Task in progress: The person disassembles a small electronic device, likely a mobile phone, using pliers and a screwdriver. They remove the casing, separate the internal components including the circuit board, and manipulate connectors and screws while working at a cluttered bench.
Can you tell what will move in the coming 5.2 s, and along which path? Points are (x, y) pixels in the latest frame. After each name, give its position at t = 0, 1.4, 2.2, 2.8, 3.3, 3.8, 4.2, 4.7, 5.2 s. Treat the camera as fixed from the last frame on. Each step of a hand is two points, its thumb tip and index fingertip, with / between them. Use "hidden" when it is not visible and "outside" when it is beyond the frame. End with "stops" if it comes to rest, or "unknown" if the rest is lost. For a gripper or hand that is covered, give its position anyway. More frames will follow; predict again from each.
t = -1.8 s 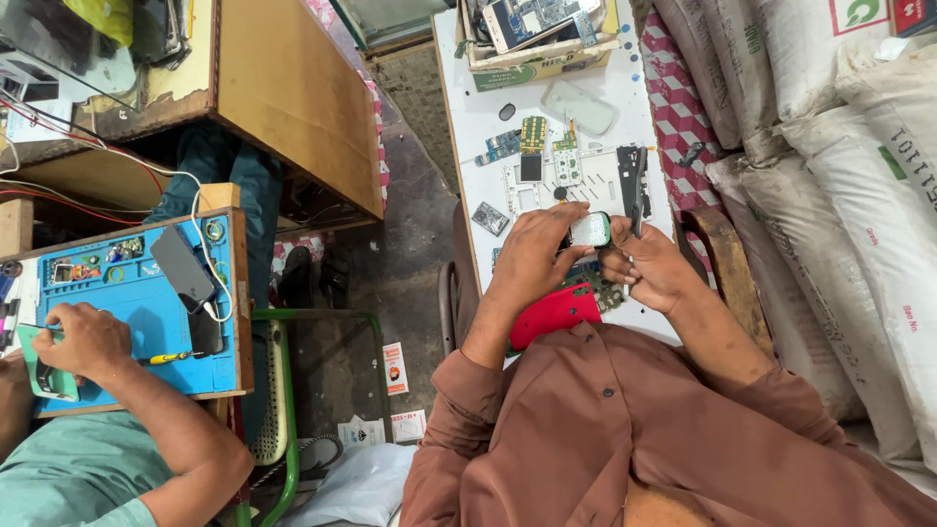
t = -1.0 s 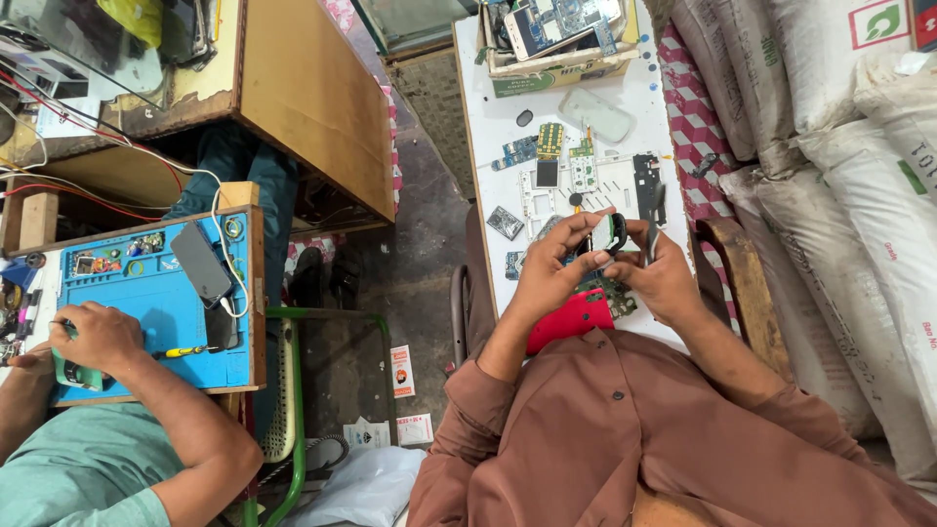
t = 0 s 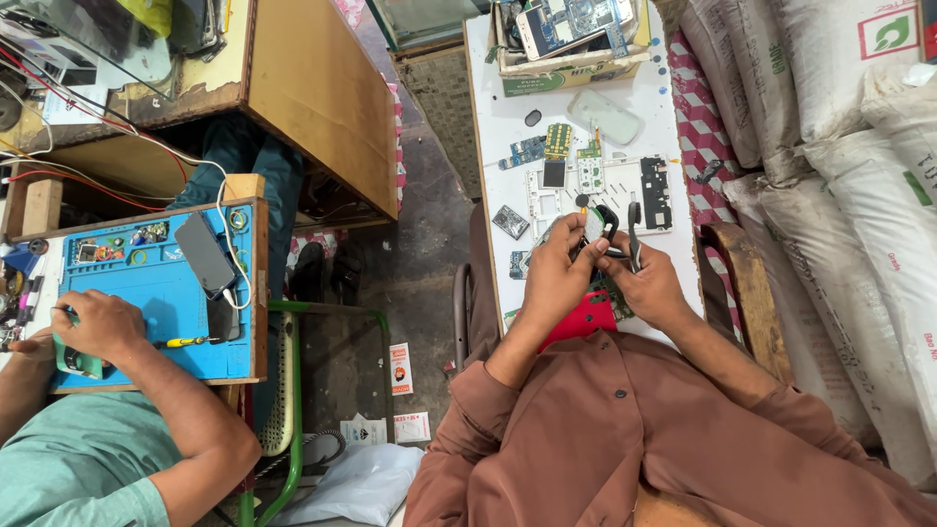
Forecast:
left hand: (602, 240)/(582, 216) (608, 244)/(575, 217) (603, 249)/(579, 218) (609, 246)/(588, 214) (607, 255)/(590, 221) stops
right hand: (600, 259)/(597, 237) (608, 255)/(599, 251) (605, 258)/(599, 255) (605, 255)/(606, 254) (606, 260)/(607, 224) stops

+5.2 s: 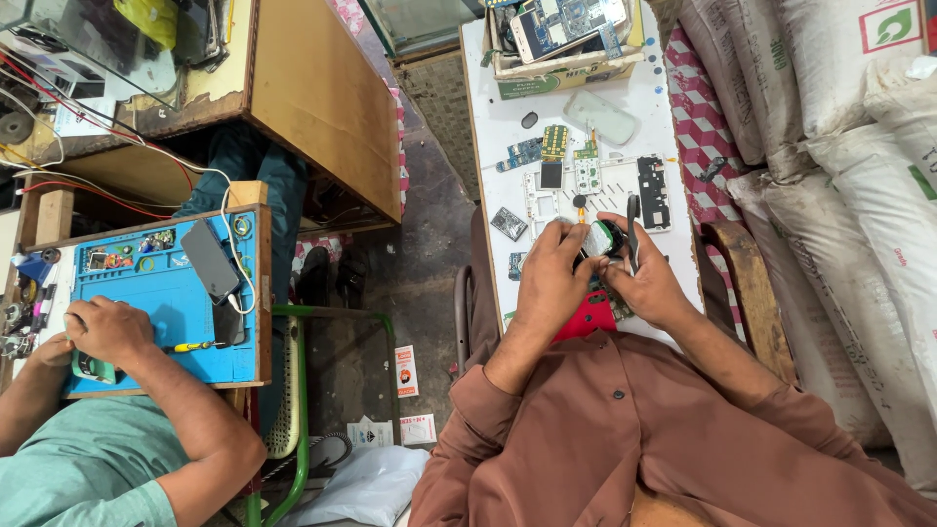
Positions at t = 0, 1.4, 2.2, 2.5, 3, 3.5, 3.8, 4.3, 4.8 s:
right hand: (602, 272)/(601, 220) (604, 282)/(605, 251) (598, 269)/(595, 262) (600, 266)/(596, 263) (597, 267)/(591, 257) (597, 266)/(597, 263) (588, 288)/(588, 253) (594, 283)/(594, 251) (593, 289)/(595, 258)

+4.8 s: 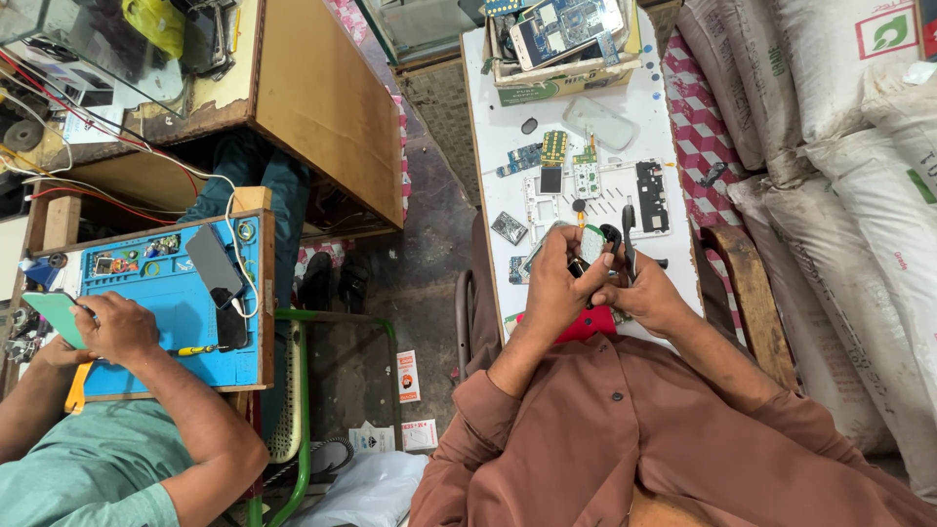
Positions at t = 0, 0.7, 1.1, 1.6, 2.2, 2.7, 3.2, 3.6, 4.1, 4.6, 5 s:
grey and white toothbrush: (630, 243) (652, 243) (659, 244) (662, 245) (660, 247) (658, 241) (638, 240) (635, 240) (631, 246) (630, 248) (617, 250)
right hand: (593, 293)/(596, 262) (626, 253)/(609, 236) (629, 248)/(608, 232) (633, 246)/(606, 235) (631, 250)/(605, 239) (630, 245)/(607, 236) (606, 263)/(598, 225) (610, 260)/(597, 226) (597, 289)/(599, 227) (597, 283)/(599, 224) (597, 275)/(602, 221)

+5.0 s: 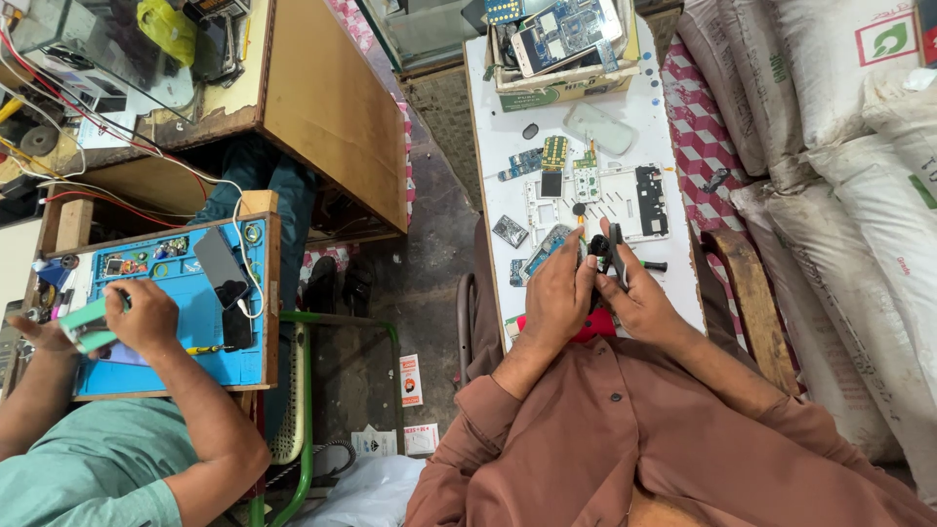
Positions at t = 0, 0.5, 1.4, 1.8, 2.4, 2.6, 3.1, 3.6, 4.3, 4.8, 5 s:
small black keypad phone with exposed circuit board: (599, 258) (601, 257) (593, 260) (594, 269) (595, 277) (593, 278) (593, 273) (600, 272) (601, 273) (583, 259) (590, 256)
grey and white toothbrush: (618, 253) (619, 255) (635, 246) (638, 243) (623, 251) (614, 260) (611, 261) (608, 272) (620, 264) (628, 253) (641, 247)
left hand: (593, 258)/(581, 226) (594, 262)/(581, 229) (601, 263)/(574, 241) (589, 257)/(582, 245) (581, 253)/(589, 262) (575, 254)/(585, 265) (571, 256)/(577, 258) (580, 257)/(592, 258) (596, 253)/(587, 243) (582, 251)/(561, 234) (576, 257)/(571, 243)
right hand: (597, 278)/(603, 225) (593, 278)/(600, 223) (600, 279)/(599, 232) (603, 280)/(599, 233) (591, 288)/(597, 245) (588, 288)/(595, 245) (586, 283)/(596, 239) (592, 283)/(604, 236) (605, 272)/(610, 234) (602, 271)/(592, 256) (613, 263)/(602, 249)

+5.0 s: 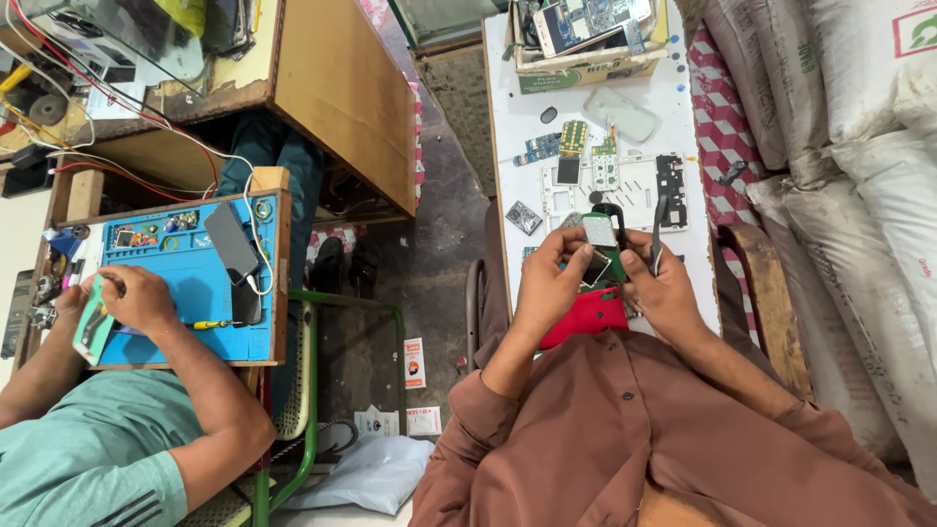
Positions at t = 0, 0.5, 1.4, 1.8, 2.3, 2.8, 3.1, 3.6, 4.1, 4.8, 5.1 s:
small black keypad phone with exposed circuit board: (603, 246) (602, 246) (600, 255) (608, 265) (618, 270) (607, 266) (605, 263) (625, 244) (641, 208) (574, 236) (586, 258)
grey and white toothbrush: (656, 239) (657, 239) (646, 250) (653, 243) (671, 235) (650, 247) (647, 254) (707, 204) (697, 128) (662, 194) (672, 228)
left hand: (588, 247)/(584, 232) (593, 258)/(589, 241) (598, 270)/(585, 262) (606, 279)/(589, 267) (589, 261)/(591, 251) (586, 265)/(617, 250) (585, 266)/(613, 249) (601, 282)/(598, 234) (619, 294)/(574, 210) (567, 293)/(566, 238) (574, 312)/(571, 243)
right hand: (626, 254)/(615, 239) (626, 256)/(614, 244) (615, 269)/(614, 245) (617, 273)/(617, 268) (635, 272)/(629, 268) (615, 279)/(614, 271) (622, 275)/(614, 272) (646, 240)/(645, 240) (643, 195)/(628, 205) (597, 237)/(598, 239) (605, 251)/(594, 247)

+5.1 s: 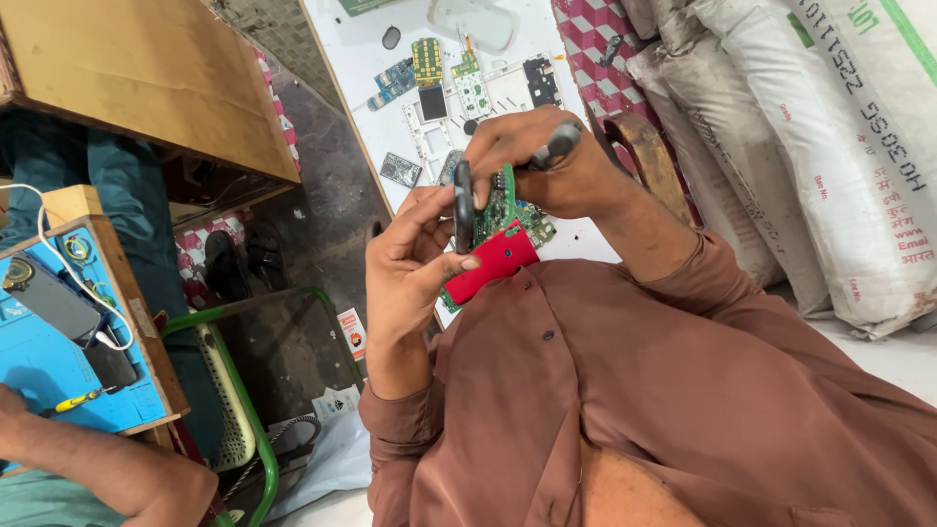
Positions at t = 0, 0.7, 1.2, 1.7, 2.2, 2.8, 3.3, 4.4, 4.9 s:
small black keypad phone with exposed circuit board: (474, 205) (462, 222) (447, 187) (440, 189) (426, 197) (427, 197) (443, 210) (403, 221) (397, 222)
grey and white toothbrush: (552, 151) (542, 169) (479, 147) (461, 150) (571, 127) (568, 187) (563, 226) (551, 124) (494, 136)
left hand: (480, 264)/(457, 191) (484, 270)/(462, 198) (456, 218)/(397, 165) (445, 209)/(433, 199) (431, 209)/(424, 192) (440, 214)/(428, 192) (450, 234)/(450, 220) (403, 230)/(399, 229) (392, 228)/(394, 212)
right hand: (491, 194)/(478, 194) (492, 218)/(481, 206) (459, 201)/(475, 184) (452, 194)/(463, 180) (557, 112)/(493, 150) (501, 175)/(495, 192) (506, 206)/(502, 201) (540, 158)/(573, 137) (513, 155)/(532, 137)

